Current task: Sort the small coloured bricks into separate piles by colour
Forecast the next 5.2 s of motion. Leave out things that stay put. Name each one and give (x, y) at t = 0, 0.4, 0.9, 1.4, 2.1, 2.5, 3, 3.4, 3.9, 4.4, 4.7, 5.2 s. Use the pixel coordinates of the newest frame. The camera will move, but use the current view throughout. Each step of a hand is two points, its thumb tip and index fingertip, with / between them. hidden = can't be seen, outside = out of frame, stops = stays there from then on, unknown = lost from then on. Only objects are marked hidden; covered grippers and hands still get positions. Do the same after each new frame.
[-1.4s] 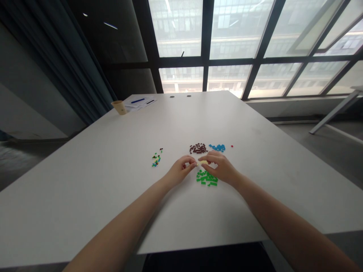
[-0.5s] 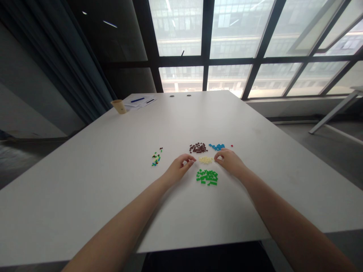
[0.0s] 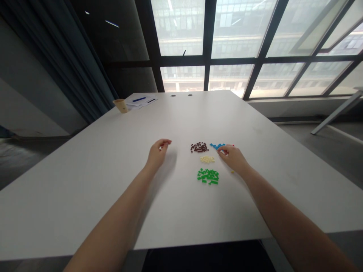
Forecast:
brown brick: (162, 147) (161, 148) (162, 147) (188, 151) (194, 158) (198, 163) (197, 161) (189, 147) hidden hidden hidden hidden
tiny black brick: hidden hidden hidden (163, 147) (163, 147) (163, 147) (163, 147) (163, 147) (163, 147) (164, 149) (171, 146) (195, 158)
left hand: (168, 144)/(171, 143) (160, 150)/(164, 149) (162, 148)/(165, 148) (186, 152)/(188, 149) (194, 159)/(195, 158) (198, 164)/(199, 165) (196, 159)/(197, 159) (170, 144)/(173, 146) (155, 143)/(158, 142) (164, 149)/(165, 150) (171, 147)/(173, 147) (195, 159)/(194, 153)
right hand: (219, 152)/(217, 153) (218, 153)/(216, 154) (218, 153)/(216, 155) (217, 154)/(215, 155) (211, 155)/(208, 154) (201, 166)/(197, 164) (200, 163)/(197, 162) (192, 146)/(189, 146) (196, 142)/(193, 143) (223, 143)/(223, 145) (224, 143)/(223, 146) (203, 158)/(200, 156)

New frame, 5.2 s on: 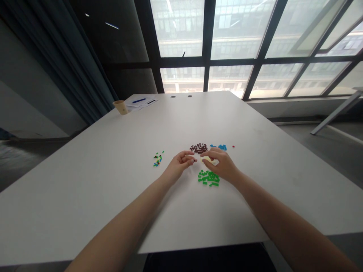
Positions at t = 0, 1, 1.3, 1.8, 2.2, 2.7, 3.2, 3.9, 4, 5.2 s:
tiny black brick: (196, 160) (241, 158) stops
small green brick: hidden hidden hidden (156, 155) (157, 151) (196, 160) (196, 162) (198, 165) (198, 166) hidden
left hand: (196, 161)/(194, 155) (193, 158)/(191, 154) (170, 145)/(170, 142) (157, 154)/(158, 153) (158, 151)/(160, 151) (195, 161)/(195, 159) (195, 161)/(195, 160) (199, 165)/(198, 163) (199, 165)/(198, 163) (161, 148)/(164, 147)
right hand: (204, 160)/(200, 158) (243, 159)/(241, 158) (245, 152)/(244, 152) (245, 147)/(244, 148) (243, 146)/(242, 147) (233, 146)/(231, 147) (229, 146)/(228, 147) (204, 164)/(200, 160) (203, 165)/(199, 163) (206, 162)/(206, 166)

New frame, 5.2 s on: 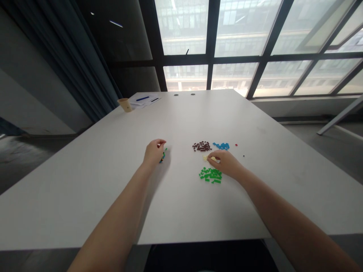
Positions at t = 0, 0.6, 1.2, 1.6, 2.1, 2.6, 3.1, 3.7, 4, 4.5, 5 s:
small green brick: (166, 149) (169, 147) (199, 158) (201, 158) (204, 158) (216, 164) hidden hidden hidden hidden hidden
small white brick: hidden hidden hidden hidden hidden hidden hidden hidden (160, 153) (185, 150) (198, 158)
left hand: (164, 144)/(167, 144) (170, 146)/(172, 146) (197, 160)/(198, 160) (200, 161)/(199, 160) (199, 161)/(199, 158) (195, 159)/(197, 157) (186, 151)/(189, 150) (158, 156)/(160, 153) (160, 155)/(161, 154) (187, 153)/(185, 147) (197, 159)/(196, 155)
right hand: (209, 159)/(208, 162) (215, 152)/(214, 155) (211, 156)/(210, 159) (205, 161)/(202, 158) (206, 160)/(203, 160) (216, 164)/(216, 166) (218, 164)/(214, 167) (216, 161)/(216, 164) (216, 161)/(217, 164) (215, 161)/(216, 165) (213, 160)/(213, 163)

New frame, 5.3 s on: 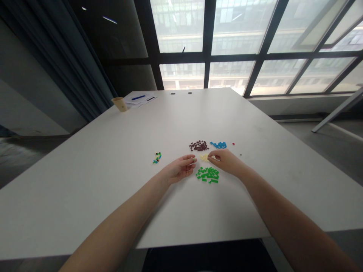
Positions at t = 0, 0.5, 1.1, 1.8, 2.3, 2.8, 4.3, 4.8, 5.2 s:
small white brick: (196, 159) (197, 160) (216, 163) hidden hidden hidden hidden hidden hidden
small pale brick: hidden hidden hidden hidden (156, 155) (165, 147) (216, 152) (215, 157) hidden
left hand: (196, 160)/(194, 156) (198, 162)/(197, 160) (194, 157)/(192, 156) (157, 146)/(159, 145) (156, 156)/(158, 155) (166, 148)/(166, 148) (192, 158)/(194, 152) (165, 142)/(166, 136) (160, 154)/(162, 153)
right hand: (209, 158)/(209, 161) (200, 163)/(197, 162) (218, 164)/(216, 166) (217, 160)/(215, 163) (216, 159)/(216, 163) (216, 159)/(216, 162) (218, 152)/(217, 152) (219, 157)/(215, 158) (218, 151)/(215, 148)

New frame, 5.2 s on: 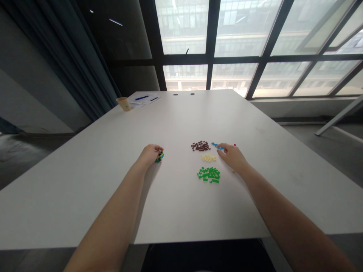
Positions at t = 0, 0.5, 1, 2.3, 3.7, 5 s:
brown brick: (161, 153) (159, 154) (158, 154) (193, 156) (195, 152) hidden
left hand: (162, 152)/(163, 152) (161, 152)/(162, 155) (158, 154)/(160, 155) (194, 156)/(193, 156) (171, 143)/(172, 145) (161, 154)/(161, 155)
right hand: (219, 151)/(216, 148) (218, 150)/(216, 148) (218, 150)/(216, 149) (211, 154)/(208, 152) (198, 152)/(196, 154) (219, 149)/(219, 151)

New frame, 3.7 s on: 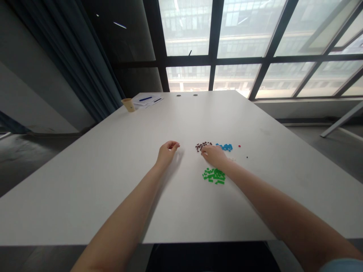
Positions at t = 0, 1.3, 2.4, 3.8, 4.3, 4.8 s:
brown brick: hidden (167, 153) (200, 156) (193, 152) hidden hidden
left hand: (179, 144)/(179, 146) (168, 155)/(168, 156) (198, 156)/(197, 155) (168, 142)/(167, 141) (165, 153)/(166, 154) (169, 156)/(169, 157)
right hand: (204, 153)/(202, 155) (226, 151)/(226, 153) (218, 156)/(216, 157) (194, 151)/(193, 151) (212, 148)/(212, 150) (226, 149)/(227, 151)

